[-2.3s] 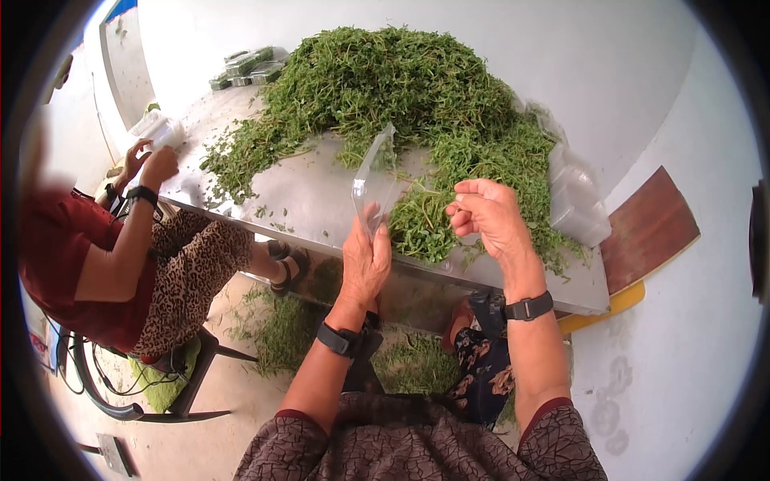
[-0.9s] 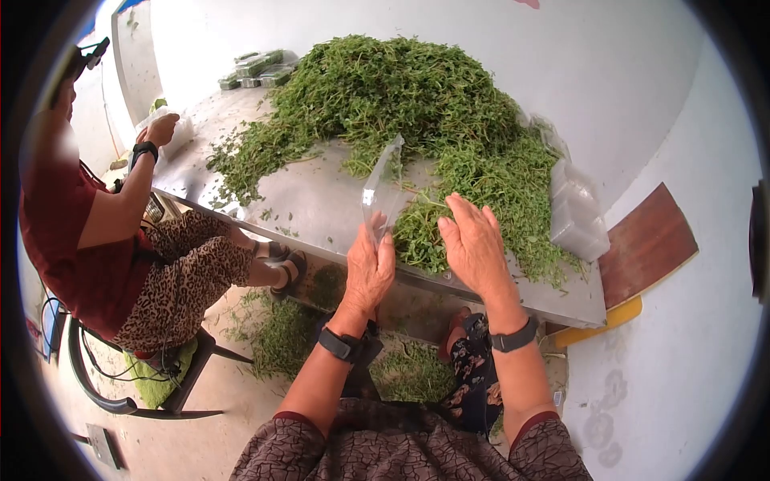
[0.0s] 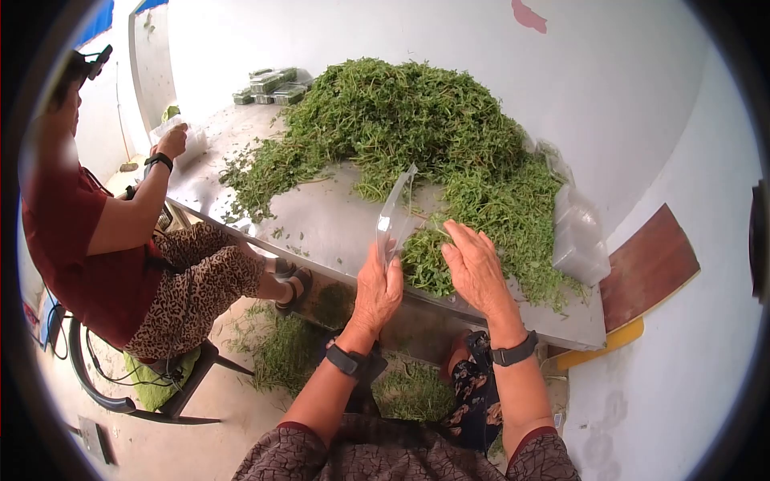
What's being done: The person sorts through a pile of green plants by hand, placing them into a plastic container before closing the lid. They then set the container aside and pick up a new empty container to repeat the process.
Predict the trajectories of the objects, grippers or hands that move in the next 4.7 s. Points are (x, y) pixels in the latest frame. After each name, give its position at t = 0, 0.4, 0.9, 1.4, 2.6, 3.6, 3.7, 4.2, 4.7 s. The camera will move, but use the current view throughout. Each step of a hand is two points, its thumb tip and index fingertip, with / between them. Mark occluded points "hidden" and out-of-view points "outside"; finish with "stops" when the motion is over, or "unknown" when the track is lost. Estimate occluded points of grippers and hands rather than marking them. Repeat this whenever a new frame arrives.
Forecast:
clear plastic clamshell container of greens: (416, 250) (417, 251) (416, 251) (418, 253) (438, 262) (449, 260) (449, 259) (445, 268) (435, 272)
left hand: (393, 260)/(385, 233) (393, 261)/(387, 236) (393, 260)/(389, 234) (393, 259)/(388, 235) (394, 289)/(382, 250) (416, 265)/(399, 249) (412, 247)/(396, 230) (406, 277)/(399, 247) (404, 262)/(398, 231)
right hand: (443, 246)/(449, 223) (430, 241)/(435, 220) (422, 249)/(425, 235) (438, 242)/(437, 225) (461, 299)/(478, 273) (471, 283)/(472, 277) (472, 286)/(471, 278) (479, 303)/(475, 286) (472, 303)/(469, 289)

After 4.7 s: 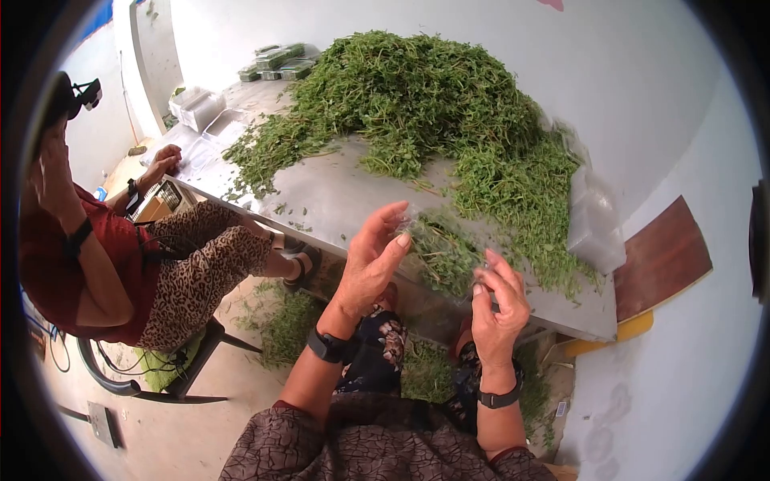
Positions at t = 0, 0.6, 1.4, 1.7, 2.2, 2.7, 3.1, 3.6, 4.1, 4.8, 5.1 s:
clear plastic clamshell container of greens: (443, 253) (439, 262) (436, 294) (412, 335) (400, 367) (395, 375) (387, 370) stops
left hand: (410, 241)/(405, 207) (409, 255)/(397, 222) (392, 291)/(393, 276) (370, 329)/(371, 318) (367, 358)/(367, 350) (362, 372)/(359, 366) (355, 369)/(348, 363) (356, 370)/(350, 363) (351, 369)/(353, 360) stops
right hand: (482, 287)/(479, 272) (487, 281)/(501, 265) (487, 305)/(493, 295) (458, 342)/(465, 331) (437, 365)/(440, 360) (429, 377)/(433, 371) (422, 378)/(427, 371) (421, 378)/(426, 370) (423, 379)/(423, 371) (429, 384)/(425, 377) (430, 382)/(426, 376)

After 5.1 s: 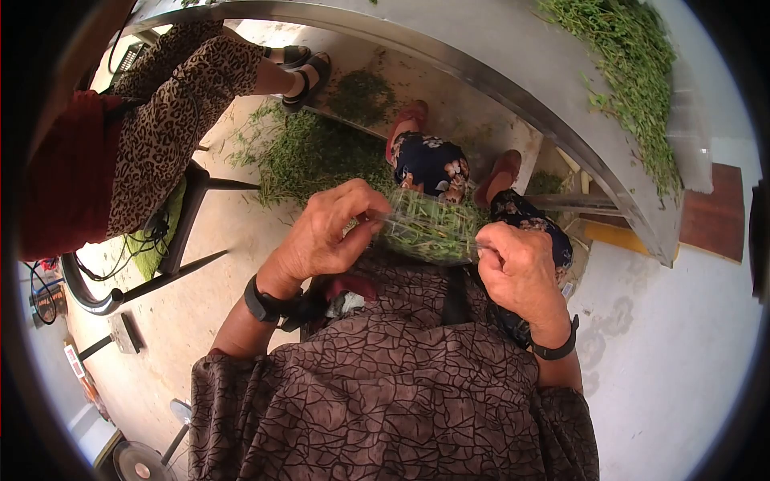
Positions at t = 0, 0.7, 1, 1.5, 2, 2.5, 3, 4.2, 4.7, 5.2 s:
clear plastic clamshell container of greens: (432, 227) (423, 230) (424, 228) (418, 227) (426, 225) (422, 225) (416, 226) (423, 233) (431, 234) (432, 239)
left hand: (367, 223)/(384, 210) (364, 217)/(375, 210) (365, 215)/(376, 208) (353, 210)/(366, 203) (355, 217)/(373, 208) (365, 214)/(375, 209) (355, 213)/(360, 202) (365, 221)/(367, 216) (377, 224)/(384, 203) (374, 205)/(381, 189)
right hand: (490, 252)/(487, 242) (484, 252)/(482, 244) (483, 244)/(481, 238) (465, 246)/(476, 234) (477, 247)/(484, 241) (477, 238)/(487, 235) (464, 243)/(475, 229) (479, 240)/(486, 239) (485, 240)/(489, 237) (490, 249)/(494, 241)

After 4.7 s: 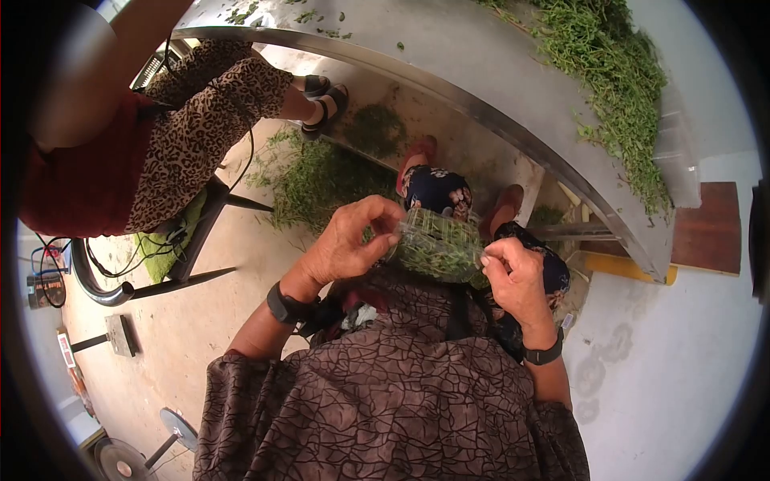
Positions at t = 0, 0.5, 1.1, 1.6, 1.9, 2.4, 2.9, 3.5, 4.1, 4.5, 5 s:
clear plastic clamshell container of greens: (439, 248) (441, 250) (539, 111) (511, 54) (506, 43) outside outside stops
left hand: (392, 239)/(399, 221) (392, 221)/(399, 207) (437, 189)/(415, 99) (491, 171)/(521, 108) (524, 136)/(556, 97) (458, 32)/outside (485, 71)/(493, 65) (498, 62)/(501, 50) (497, 57)/(494, 46) stops
right hand: (486, 258)/(490, 255) (491, 264)/(494, 256) (602, 184)/(590, 178) (565, 156)/(545, 151) (591, 140)/(589, 137) (587, 141)/(581, 140) (576, 141)/(576, 142) (583, 141)/(585, 140) (691, 168)/(700, 158) (676, 165)/(680, 159) (678, 162)/(677, 159)

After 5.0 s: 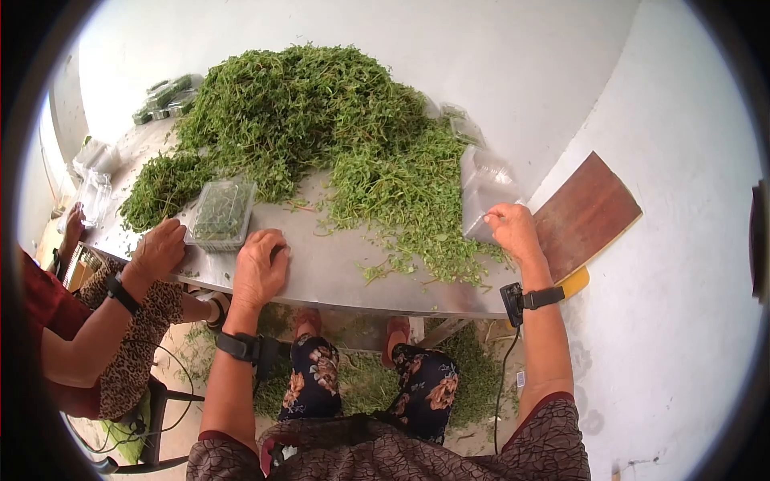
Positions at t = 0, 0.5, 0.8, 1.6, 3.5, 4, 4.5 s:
right hand: (487, 218)/(488, 215) (486, 213)/(491, 211) (492, 207)/(496, 206) (489, 212)/(491, 210) (489, 213)/(487, 204) (488, 218)/(491, 213) (498, 204)/(499, 198)

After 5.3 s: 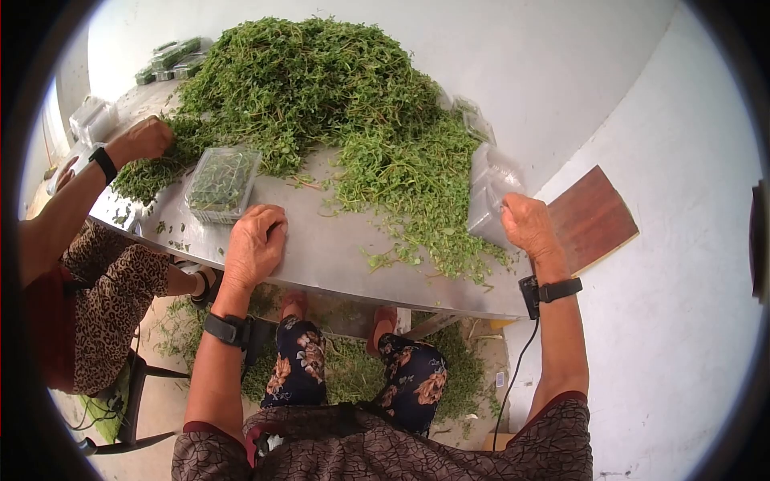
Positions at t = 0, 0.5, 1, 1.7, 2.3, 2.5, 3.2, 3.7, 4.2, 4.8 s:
empty clear plastic clamshell container: (497, 186) (496, 185) (497, 183) (509, 178) (484, 170) (427, 189) (428, 218) (433, 223) (430, 239) (424, 247)
left hand: (279, 227)/(279, 221) (279, 227)/(279, 221) (279, 226)/(278, 221) (279, 225)/(279, 221) (280, 228)/(281, 223) (280, 224)/(279, 219) (256, 213)/(229, 182) (261, 216)/(245, 191) (262, 218)/(253, 201) (270, 221)/(262, 196)
right hand: (506, 210)/(507, 205) (509, 210)/(506, 198) (512, 204)/(516, 196) (539, 175)/(545, 171) (516, 223)/(523, 218) (478, 248)/(480, 245) (454, 267)/(452, 269) (458, 269)/(453, 273) (468, 277)/(458, 281) (477, 285)/(463, 283)

